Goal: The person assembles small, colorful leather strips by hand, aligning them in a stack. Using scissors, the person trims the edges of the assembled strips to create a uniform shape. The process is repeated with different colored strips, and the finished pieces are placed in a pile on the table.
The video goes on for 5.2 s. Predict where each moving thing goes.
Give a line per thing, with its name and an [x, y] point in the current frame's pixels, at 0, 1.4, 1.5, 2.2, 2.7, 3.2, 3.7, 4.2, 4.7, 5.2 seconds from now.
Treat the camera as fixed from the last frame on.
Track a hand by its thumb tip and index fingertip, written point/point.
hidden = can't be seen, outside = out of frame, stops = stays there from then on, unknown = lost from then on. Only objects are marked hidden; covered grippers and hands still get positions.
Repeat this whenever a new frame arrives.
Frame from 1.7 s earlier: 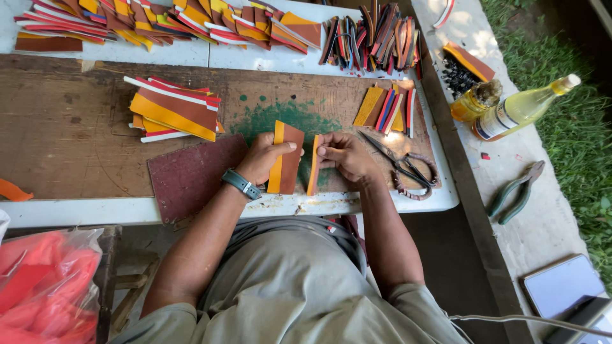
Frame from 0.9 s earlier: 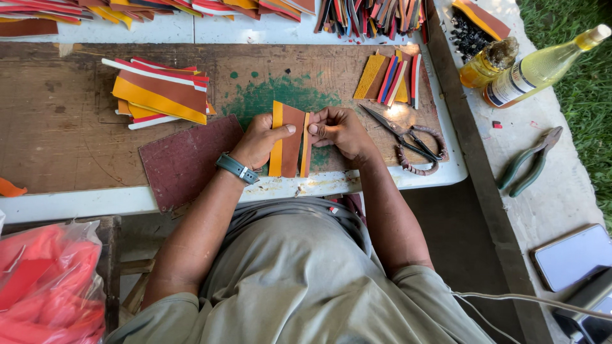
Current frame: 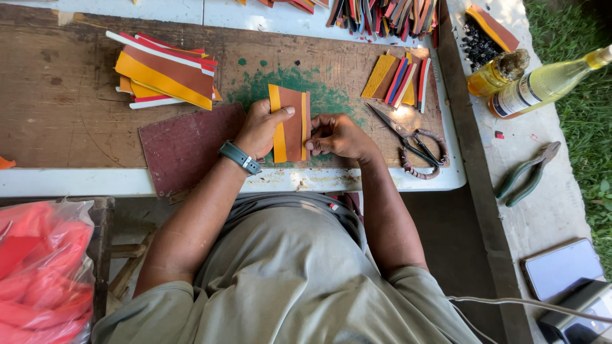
brown and yellow leather panel: [287, 124] [305, 156] [305, 156] [294, 172] [305, 156] [303, 152] [302, 137] [303, 139] [298, 113] [311, 114]
narrow yellow and brown leather strip: [305, 126] [325, 162] [326, 162] [331, 183] [328, 161] [325, 157] [324, 142] [328, 144] [323, 118] [337, 118]
left hand: [292, 109]/[296, 105] [321, 128]/[323, 129] [322, 127]/[322, 127] [309, 162]/[316, 153] [318, 149]/[313, 127] [316, 143]/[308, 121] [306, 147]/[305, 126] [314, 148]/[309, 123] [312, 139]/[307, 117] [324, 147]/[322, 114]
right hand: [308, 144]/[308, 137] [334, 131]/[332, 135] [332, 128]/[332, 133] [327, 173]/[319, 173] [334, 150]/[329, 153] [328, 148]/[329, 153] [328, 150]/[320, 153] [327, 150]/[325, 157] [331, 147]/[323, 145] [338, 151]/[332, 150]

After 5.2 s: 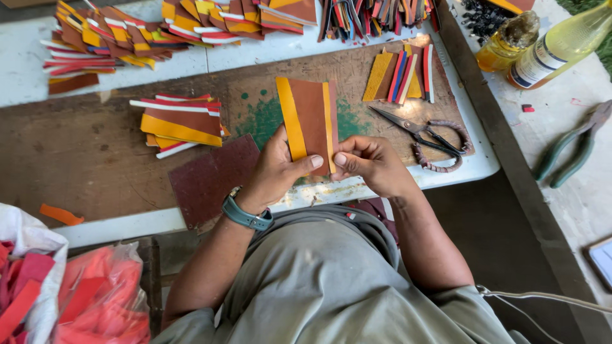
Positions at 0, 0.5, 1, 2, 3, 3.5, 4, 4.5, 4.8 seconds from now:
brown and yellow leather panel: [305, 128] [307, 128] [310, 133] [302, 129] [310, 155] [309, 155] [318, 131] stops
narrow yellow and brown leather strip: [331, 127] [331, 130] [333, 137] [323, 134] [328, 155] [330, 154] [331, 131] stops
left hand: [320, 158]/[315, 126] [320, 157]/[309, 126] [318, 178]/[316, 128] [311, 159]/[293, 131] [315, 147]/[304, 127] [317, 148]/[303, 119] [323, 133]/[319, 108] [325, 135]/[318, 102] [324, 136]/[316, 103]
right hand: [340, 158]/[335, 158] [333, 158]/[334, 161] [335, 179]/[334, 171] [321, 165]/[330, 165] [324, 154]/[328, 164] [339, 141]/[338, 142] [335, 119]/[335, 119] [334, 95]/[335, 97] [334, 106]/[335, 106]

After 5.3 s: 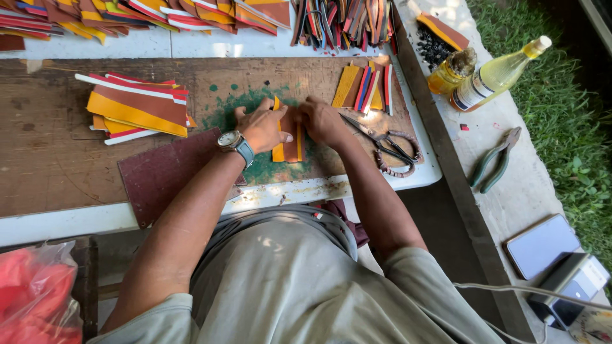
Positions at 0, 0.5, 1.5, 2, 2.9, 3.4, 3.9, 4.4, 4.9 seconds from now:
right hand: [299, 116]/[300, 116] [303, 110]/[303, 113] [299, 117]/[299, 118] [298, 116]/[300, 114] [308, 129]/[299, 122] [300, 123]/[300, 126] [302, 133]/[303, 133] [301, 132]/[300, 134] [301, 141]/[299, 142]

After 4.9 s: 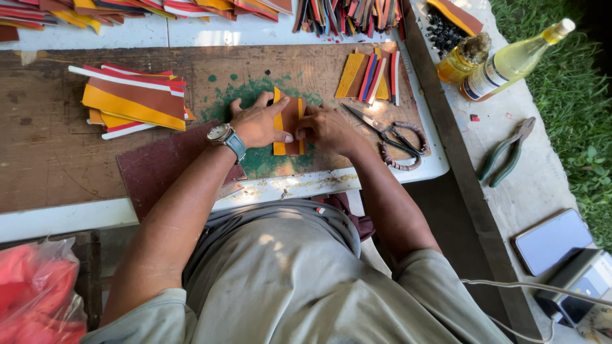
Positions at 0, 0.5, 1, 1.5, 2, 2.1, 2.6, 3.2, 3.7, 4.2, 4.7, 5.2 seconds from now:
brown and yellow leather panel: [286, 124] [286, 125] [285, 125] [285, 125] [286, 124] [285, 129] [286, 126] [282, 126] [283, 125] [287, 125] [298, 131] [283, 119]
narrow yellow and brown leather strip: [302, 126] [302, 127] [302, 126] [301, 126] [301, 126] [300, 131] [302, 129] [300, 124] [298, 120] [301, 126] [317, 134] [305, 117]
left hand: [290, 141]/[284, 100] [290, 142]/[284, 100] [289, 142]/[283, 100] [288, 143]/[282, 102] [288, 142]/[283, 100] [288, 143]/[284, 102] [289, 143]/[283, 102] [287, 141]/[281, 100] [287, 141]/[281, 100] [287, 133]/[290, 96] [292, 127]/[294, 99] [276, 116]/[275, 88]
right hand: [301, 135]/[299, 136] [305, 147]/[301, 143] [299, 147]/[300, 147] [304, 144]/[304, 144] [304, 117]/[302, 117] [306, 132]/[304, 132] [301, 116]/[300, 115] [289, 125]/[292, 96] [296, 149]/[292, 119] [306, 192]/[309, 188] [309, 122]/[306, 132] [309, 142]/[304, 129]

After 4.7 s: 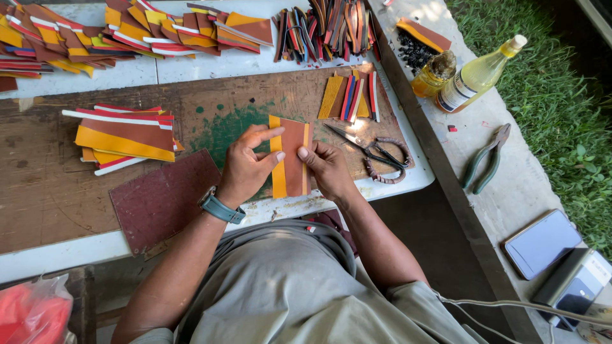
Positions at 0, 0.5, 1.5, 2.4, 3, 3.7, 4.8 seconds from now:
brown and yellow leather panel: [289, 157] [275, 147] [264, 136] [278, 177] [259, 172] [260, 174] hidden
narrow yellow and brown leather strip: [307, 159] [295, 143] [265, 155] [279, 151] [288, 144] hidden hidden
scissors with wrapped handles: [368, 152] [368, 152] [366, 163] [342, 173] [305, 185] [306, 189] [333, 155]
left hand: [282, 154]/[283, 128] [267, 145]/[264, 120] [273, 141]/[277, 128] [278, 168]/[287, 122] [284, 146]/[275, 145] [284, 148]/[281, 145] [279, 149]/[275, 151]
right hand: [299, 148]/[298, 157] [301, 167]/[296, 154] [375, 167]/[372, 154] [321, 197]/[335, 197] [291, 198]/[291, 188] [299, 195]/[294, 185] [318, 162]/[324, 174]

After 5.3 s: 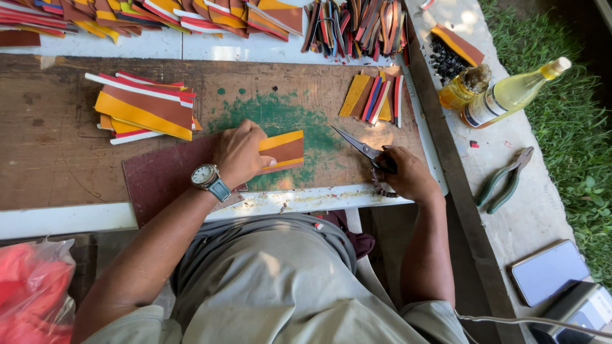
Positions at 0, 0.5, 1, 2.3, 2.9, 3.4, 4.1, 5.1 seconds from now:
brown and yellow leather panel: [271, 153] [265, 135] [164, 111] [149, 116] stops
narrow yellow and brown leather strip: [279, 165] [268, 154] [163, 128] [150, 133] stops
brown and yellow leather panel: [357, 97] [357, 97] [357, 97] [349, 78] [312, 166] [280, 157] [273, 146] [291, 172]
narrow blue and red leather strip: [372, 99] [372, 99] [372, 99] [352, 56] [333, 169] [299, 162] [295, 151] [318, 182]
left hand: [274, 164]/[264, 139] [253, 134]/[249, 124] [162, 107]/[152, 69] [331, 83]/[328, 74] [303, 155]/[305, 133] [280, 141]/[287, 136] [280, 148]/[278, 135] [301, 163]/[299, 150]
right hand: [382, 173]/[384, 151] [384, 175]/[381, 151] [382, 171]/[382, 146] [378, 130]/[381, 124] [338, 150]/[321, 157] [304, 166]/[296, 164] [301, 157]/[294, 154] [313, 171]/[313, 155]

